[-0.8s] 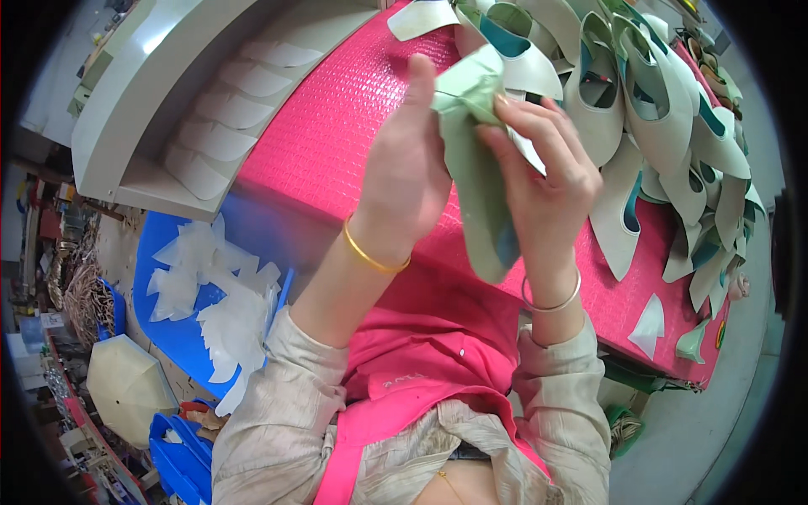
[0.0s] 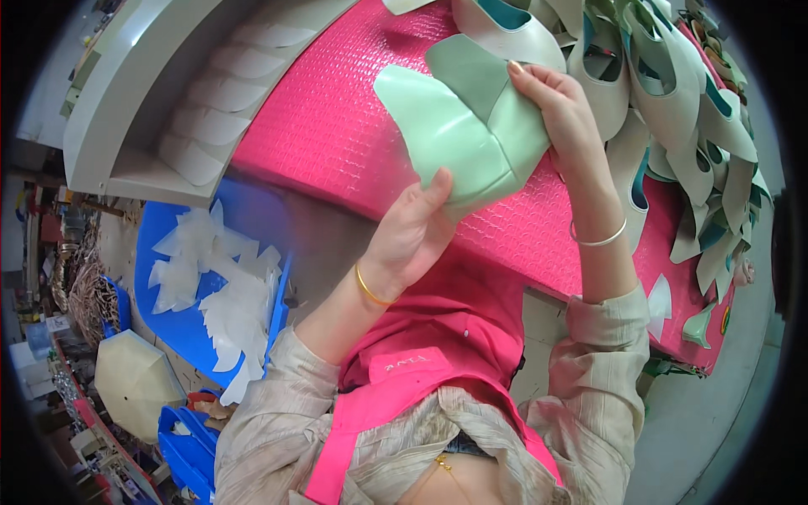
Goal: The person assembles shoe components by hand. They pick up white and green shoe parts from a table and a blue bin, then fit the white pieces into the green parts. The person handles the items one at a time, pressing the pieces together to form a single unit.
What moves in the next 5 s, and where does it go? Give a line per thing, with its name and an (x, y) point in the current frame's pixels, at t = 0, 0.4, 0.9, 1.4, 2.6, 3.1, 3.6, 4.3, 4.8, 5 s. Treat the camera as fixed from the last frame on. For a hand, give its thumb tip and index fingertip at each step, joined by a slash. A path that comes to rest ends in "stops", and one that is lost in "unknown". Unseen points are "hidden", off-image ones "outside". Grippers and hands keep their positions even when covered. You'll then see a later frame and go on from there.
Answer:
green and white shoe upper with teal lining: (473, 126) (454, 133) (459, 153) (476, 163) (477, 172) (465, 167) (460, 177) (489, 170) (583, 180) (594, 190)
left hand: (443, 166)/(478, 153) (428, 194)/(453, 167) (455, 258)/(444, 185) (493, 191)/(497, 161) (468, 230)/(473, 222) (482, 204)/(461, 197) (480, 241)/(490, 216) (525, 240)/(534, 217) (543, 232)/(544, 225) (530, 229)/(530, 227)
right hand: (507, 63)/(496, 83) (482, 50)/(478, 67) (471, 94)/(485, 107) (477, 156)/(470, 133) (524, 219)/(521, 217) (505, 211)/(518, 191) (508, 200)/(508, 185) (540, 198)/(544, 192) (565, 192)/(562, 171) (576, 210)/(576, 193)

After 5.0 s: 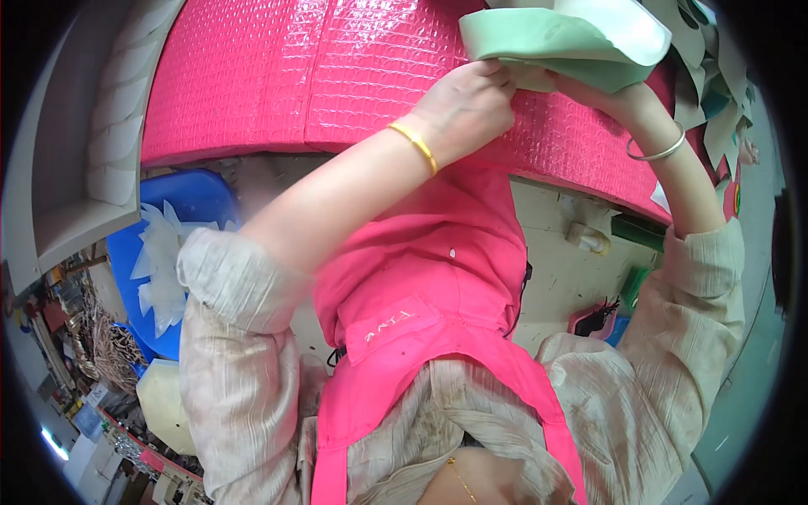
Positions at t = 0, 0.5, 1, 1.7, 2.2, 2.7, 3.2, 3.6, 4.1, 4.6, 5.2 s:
green and white shoe upper with teal lining: (564, 44) (540, 44) (575, 20) (512, 36) (497, 49) (498, 51) (513, 51) (521, 52) (532, 56) (548, 67) (544, 77)
left hand: (493, 105)/(493, 102) (505, 106)/(514, 84) (503, 102)/(494, 101) (434, 117)/(431, 115) (426, 134)/(424, 128) (446, 139)/(462, 116) (467, 149)/(479, 116) (486, 149)/(494, 115) (524, 146)/(527, 111) (527, 143)/(530, 111) (517, 160)/(523, 137)
right hand: (548, 73)/(542, 54) (520, 57)/(523, 10) (564, 83)/(540, 65) (488, 88)/(470, 56) (470, 96)/(463, 75) (481, 95)/(480, 73) (499, 91)/(494, 76) (513, 68)/(505, 61) (538, 96)/(518, 83) (554, 85)/(545, 71) (511, 123)/(496, 96)

